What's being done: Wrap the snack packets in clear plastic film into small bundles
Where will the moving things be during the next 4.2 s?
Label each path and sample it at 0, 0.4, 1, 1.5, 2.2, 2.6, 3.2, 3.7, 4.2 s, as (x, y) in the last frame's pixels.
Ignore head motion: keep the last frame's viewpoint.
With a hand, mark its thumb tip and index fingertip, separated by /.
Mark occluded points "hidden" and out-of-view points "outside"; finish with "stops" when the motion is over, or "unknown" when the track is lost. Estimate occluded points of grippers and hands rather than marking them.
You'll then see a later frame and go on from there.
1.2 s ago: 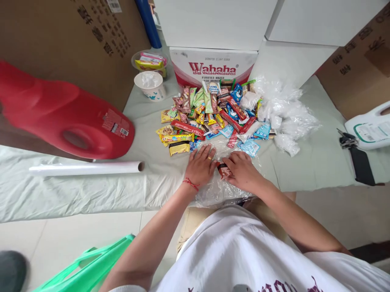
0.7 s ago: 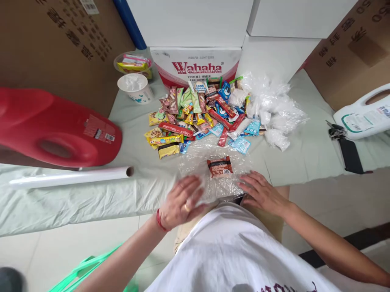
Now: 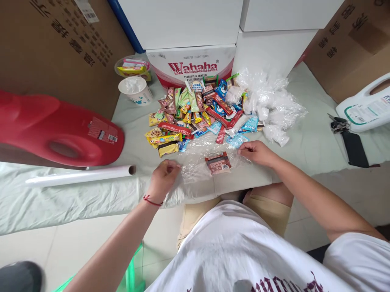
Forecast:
small brown snack packet: (218, 163) (218, 163) (218, 161) (213, 164) (211, 166) (219, 160) (214, 160) (209, 158) (214, 158)
clear plastic film sheet: (212, 167) (210, 159) (219, 157) (212, 164) (208, 168) (221, 160) (223, 162) (210, 160) (213, 158)
right hand: (237, 153)/(240, 157) (237, 151)/(242, 155) (207, 141)/(206, 134) (220, 167)/(209, 167) (224, 175)/(210, 178) (232, 172)/(219, 178) (238, 161)/(242, 162) (211, 157)/(211, 158) (215, 190)/(207, 182)

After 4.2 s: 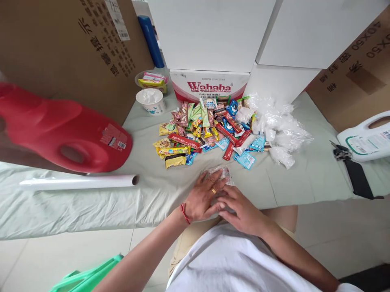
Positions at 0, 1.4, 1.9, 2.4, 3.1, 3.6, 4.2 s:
small brown snack packet: (222, 175) (303, 110) (298, 102) stops
clear plastic film sheet: (222, 175) (303, 110) (298, 102) stops
white paper cup: (151, 101) (151, 101) (151, 101) (150, 100) (225, 172) (230, 180) (233, 174)
small white plastic wad: (149, 97) (149, 97) (149, 97) (150, 96) (228, 169) (233, 180) (284, 120)
right hand: (220, 210)/(213, 200) (308, 106)/(305, 110) unknown

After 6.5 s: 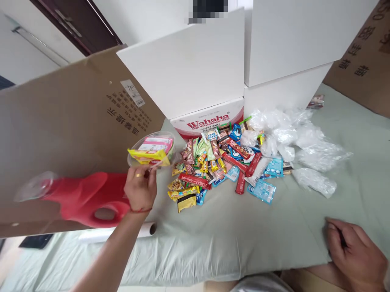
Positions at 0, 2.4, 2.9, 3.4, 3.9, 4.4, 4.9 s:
clear plastic bowl: (151, 152) (337, 90) stops
yellow snack packet: (149, 157) (207, 150) stops
clear plastic film sheet: (314, 182) (314, 182) (305, 174) (262, 214) (264, 217) (277, 229) (278, 222)
left hand: (155, 167)/(152, 166) (212, 239)/(214, 235) (212, 241)/(215, 237) (272, 240)/(268, 236) (261, 227)/(259, 228) (272, 233)/(264, 235) (258, 227)/(253, 227)
right hand: (332, 227)/(328, 219) (383, 145)/(371, 142) (305, 171)/(297, 172) (272, 209)/(275, 214) (281, 226)/(284, 231) (285, 234)/(283, 214) (312, 216)/(307, 216)

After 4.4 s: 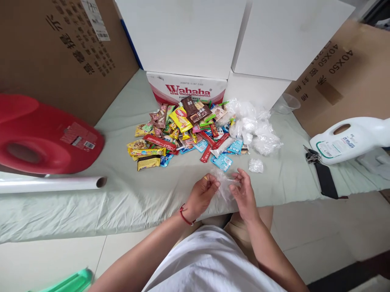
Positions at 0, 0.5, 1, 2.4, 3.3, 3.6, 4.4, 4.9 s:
clear plastic film sheet: (225, 185) (227, 181) (222, 176) (213, 180) (183, 200) (192, 193) (188, 165) (194, 194)
left hand: (221, 182)/(215, 187) (212, 178)/(208, 183) (216, 176)/(211, 180) (209, 204)/(205, 201) (146, 192)/(150, 190) (186, 172)/(187, 178) (167, 172)/(163, 169) (176, 211)/(186, 207)
right hand: (230, 185)/(232, 176) (249, 175)/(247, 178) (227, 186)/(225, 188) (221, 168)/(222, 172) (196, 176)/(198, 171) (185, 183)/(186, 165) (225, 152)/(225, 148) (237, 173)/(230, 173)

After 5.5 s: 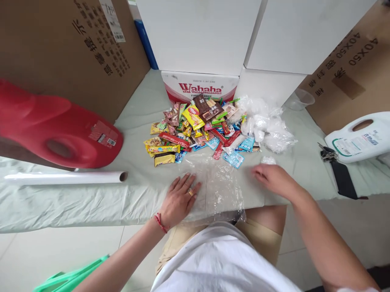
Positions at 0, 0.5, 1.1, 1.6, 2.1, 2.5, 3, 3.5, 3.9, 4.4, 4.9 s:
clear plastic film sheet: (213, 189) (202, 189) (202, 189) (202, 189) (202, 189) (202, 189) (202, 189) (202, 189) (202, 189) (202, 189) (200, 186)
bunch of red snack sticks: (224, 142) (215, 143) (230, 133) (232, 150) (206, 173) (203, 178) (207, 178) (198, 180) (199, 178) (196, 183) (196, 183)
red snack stick: hidden hidden hidden hidden (219, 131) (222, 131) (232, 134) (198, 177) (199, 175) (196, 179) (196, 179)
left hand: (194, 196)/(201, 185) (189, 196)/(195, 181) (189, 196)/(194, 182) (190, 195)/(194, 181) (188, 190)/(189, 174) (178, 192)/(184, 180) (197, 177)/(203, 172) (182, 190)/(186, 177) (181, 191)/(185, 180) (165, 220)/(175, 209) (175, 219)/(197, 218)
right hand: (254, 176)/(249, 178) (215, 146)/(215, 144) (236, 133)/(235, 131) (233, 146)/(231, 148) (210, 178)/(213, 171) (217, 139)/(221, 135) (233, 146)/(234, 141) (207, 188)/(205, 177) (208, 183)/(206, 175) (207, 205)/(200, 181) (223, 207)/(215, 209)

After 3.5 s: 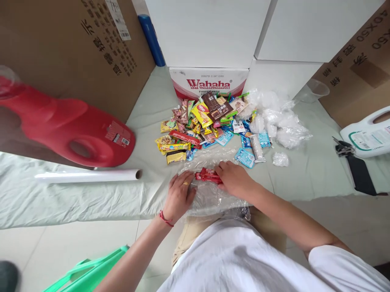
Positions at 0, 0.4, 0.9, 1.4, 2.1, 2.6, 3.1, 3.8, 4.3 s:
clear plastic film sheet: (214, 187) (214, 187) (214, 187) (212, 182) (206, 176) (209, 172) (207, 173) (203, 177) (208, 178)
left hand: (194, 186)/(197, 174) (193, 187)/(197, 176) (181, 215)/(190, 205) (190, 213)/(212, 213) (179, 186)/(180, 189) (178, 178)/(178, 181) (183, 195)/(186, 182) (186, 178)/(191, 180) (183, 179)/(185, 173)
right hand: (218, 184)/(216, 173) (220, 179)/(217, 171) (221, 200)/(212, 177) (236, 202)/(227, 204) (230, 173)/(231, 176) (224, 153)/(222, 144) (199, 155)/(199, 156) (194, 165)/(194, 169) (201, 191)/(189, 191)

